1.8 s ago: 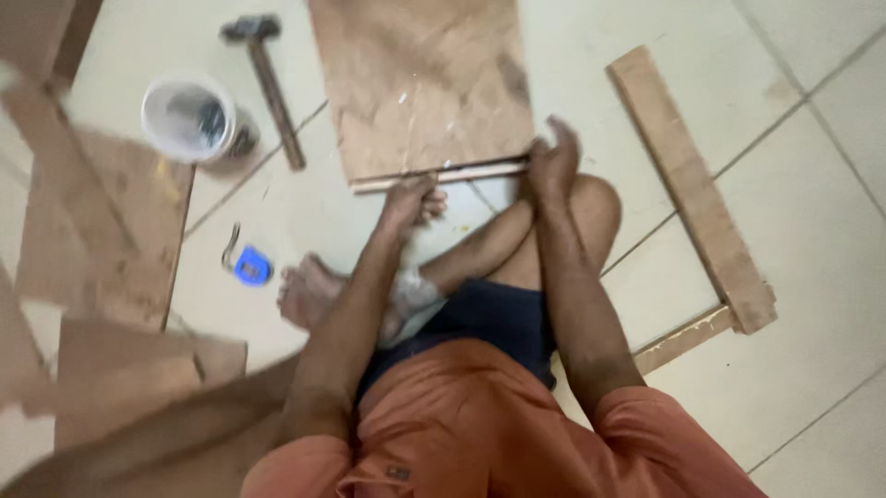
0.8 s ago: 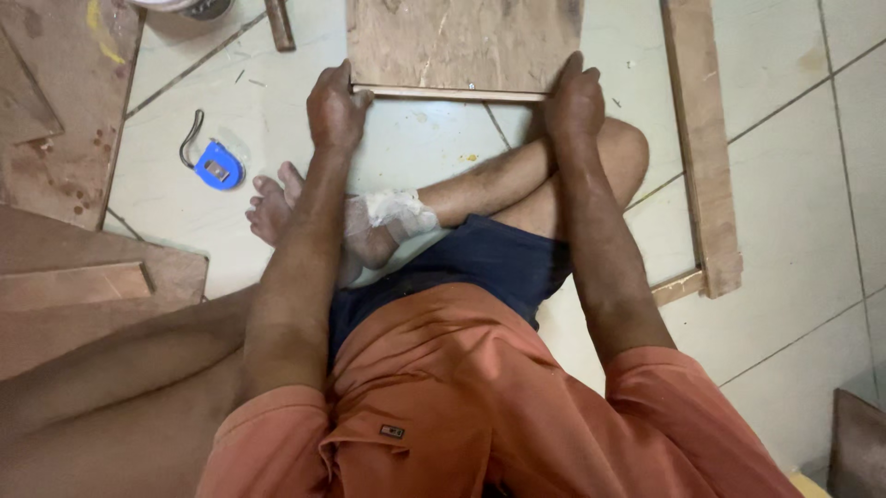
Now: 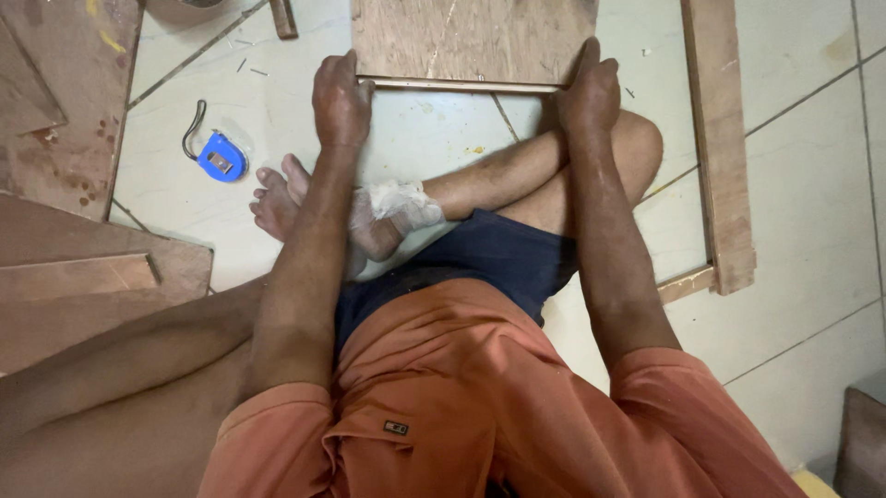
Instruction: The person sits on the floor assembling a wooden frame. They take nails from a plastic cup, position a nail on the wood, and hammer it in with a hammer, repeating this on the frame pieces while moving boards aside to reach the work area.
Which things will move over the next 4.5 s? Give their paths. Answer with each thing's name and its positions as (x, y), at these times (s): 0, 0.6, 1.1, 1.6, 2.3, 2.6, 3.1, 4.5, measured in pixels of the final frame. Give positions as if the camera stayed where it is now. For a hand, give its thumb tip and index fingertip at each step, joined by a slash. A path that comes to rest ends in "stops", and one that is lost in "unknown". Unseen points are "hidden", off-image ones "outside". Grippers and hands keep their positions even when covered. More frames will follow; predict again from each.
plywood panel: (472, 35) (478, 41) (485, 40) (484, 33) (492, 34) (489, 45) (485, 46) (479, 64)
left hand: (370, 83)/(353, 51) (376, 86)/(362, 60) (376, 80)/(367, 61) (375, 72)/(367, 58) (380, 73)/(371, 69) (381, 68)/(372, 63) (369, 58)/(366, 57) (361, 64)/(355, 65)
right hand: (560, 91)/(596, 36) (582, 74)/(598, 45) (594, 60)/(604, 38) (579, 73)/(598, 39) (582, 81)/(609, 39) (593, 61)/(609, 34) (582, 72)/(614, 25) (583, 81)/(599, 72)

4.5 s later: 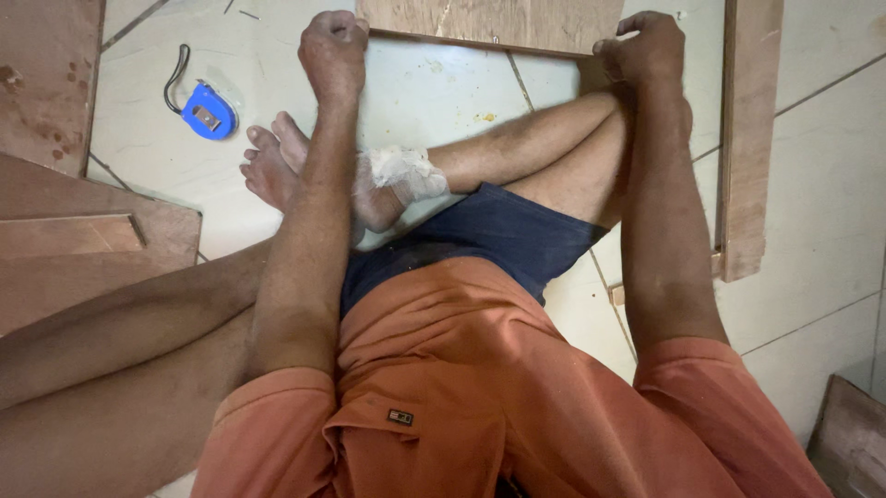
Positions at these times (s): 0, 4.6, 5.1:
plywood panel: (490, 21) (572, 11) outside
right hand: (600, 45)/(618, 35) (631, 53)/(646, 39) (629, 40)/(646, 25)

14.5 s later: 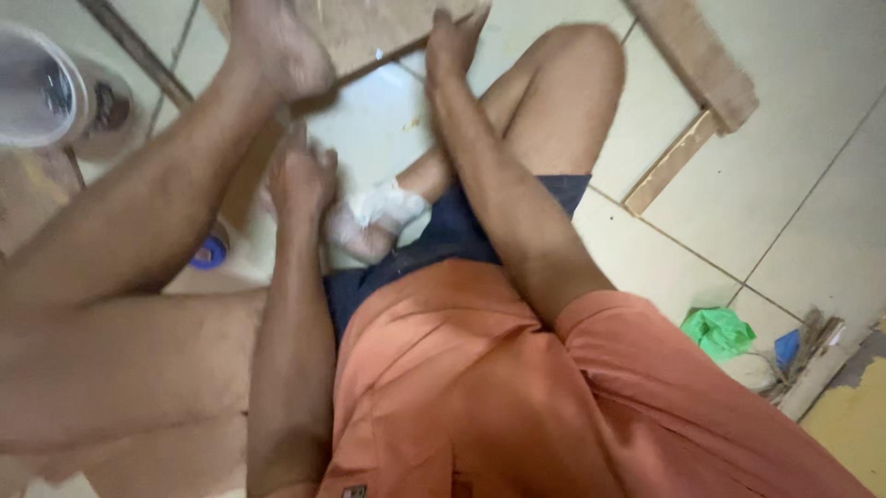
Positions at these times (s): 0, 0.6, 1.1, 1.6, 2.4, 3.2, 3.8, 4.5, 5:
plywood panel: (363, 28) outside outside outside stops
hammer with wooden handle: (131, 44) (131, 44) (131, 44) (131, 44) (131, 44) (131, 44) (131, 44) (131, 44) (83, 16)
left hand: (332, 153)/(300, 121) (337, 158)/(316, 128) outside (53, 38)/(7, 0) outside (264, 4)/outside (297, 8)/outside (352, 111)/(344, 87) (180, 31)/(161, 7)
right hand: outside outside (453, 2)/outside (428, 92)/(428, 77) (413, 174)/(403, 149) (385, 170)/(373, 145) (379, 147)/(373, 121) (367, 108)/(364, 99) (481, 22)/(485, 27)

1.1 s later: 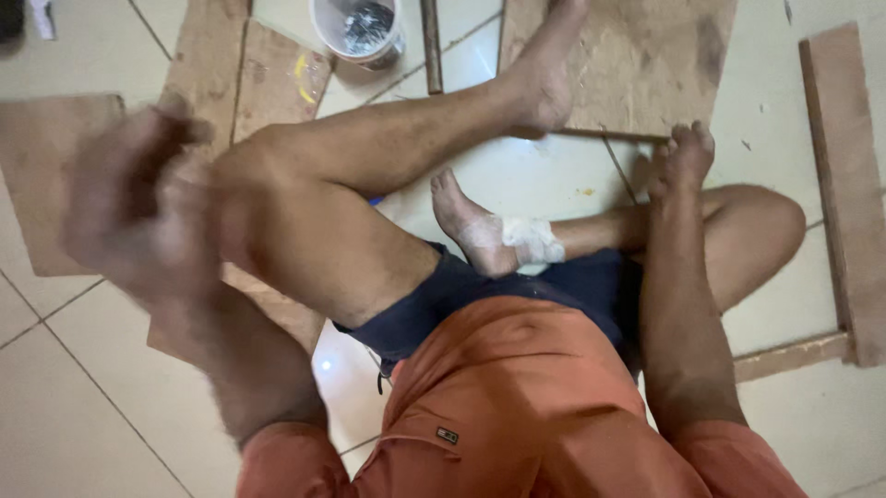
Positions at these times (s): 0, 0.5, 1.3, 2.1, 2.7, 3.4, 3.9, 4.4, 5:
plywood panel: (630, 58) (647, 72) stops
hammer with wooden handle: (431, 39) (431, 39) (431, 39) (431, 39) (431, 39) (431, 39) outside outside (473, 32)
left hand: (198, 158)/(164, 121) (405, 2)/outside outside/(582, 17) (567, 59)/(556, 40) (577, 71)/(576, 60) (560, 162)/(565, 142) (473, 37)/(473, 16) (474, 21)/(469, 16) (465, 112)/(456, 88)
right hand: (679, 126)/(692, 110) (613, 179)/(619, 167) (562, 234)/(566, 211) (544, 218)/(548, 194) (551, 198)/(560, 176) (568, 166)/(569, 158) (696, 153)/(695, 158) unknown

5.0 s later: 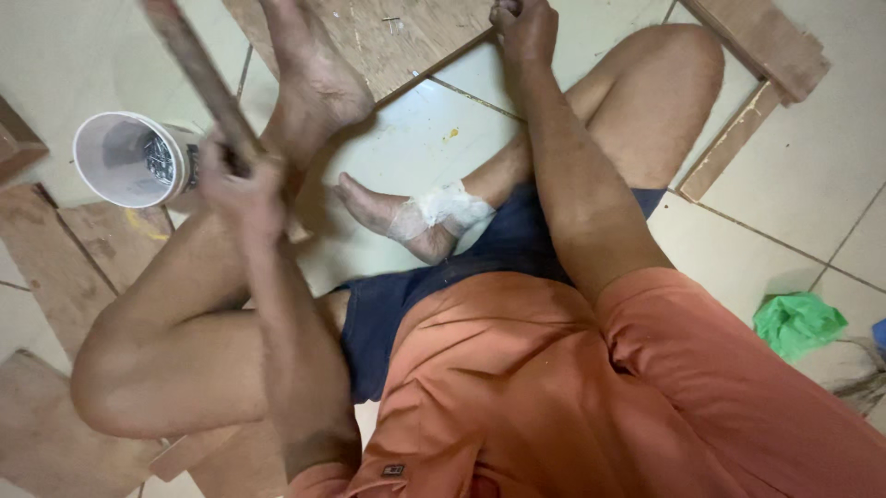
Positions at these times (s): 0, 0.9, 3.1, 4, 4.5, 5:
hammer with wooden handle: (208, 86) (441, 77) (421, 95) (474, 59) (461, 48) (460, 32)
left hand: (269, 154)/(245, 140) (437, 139)/(427, 116) (417, 137)/(410, 130) (454, 106)/(448, 96) (445, 101)/(431, 95) (444, 106)/(428, 81)

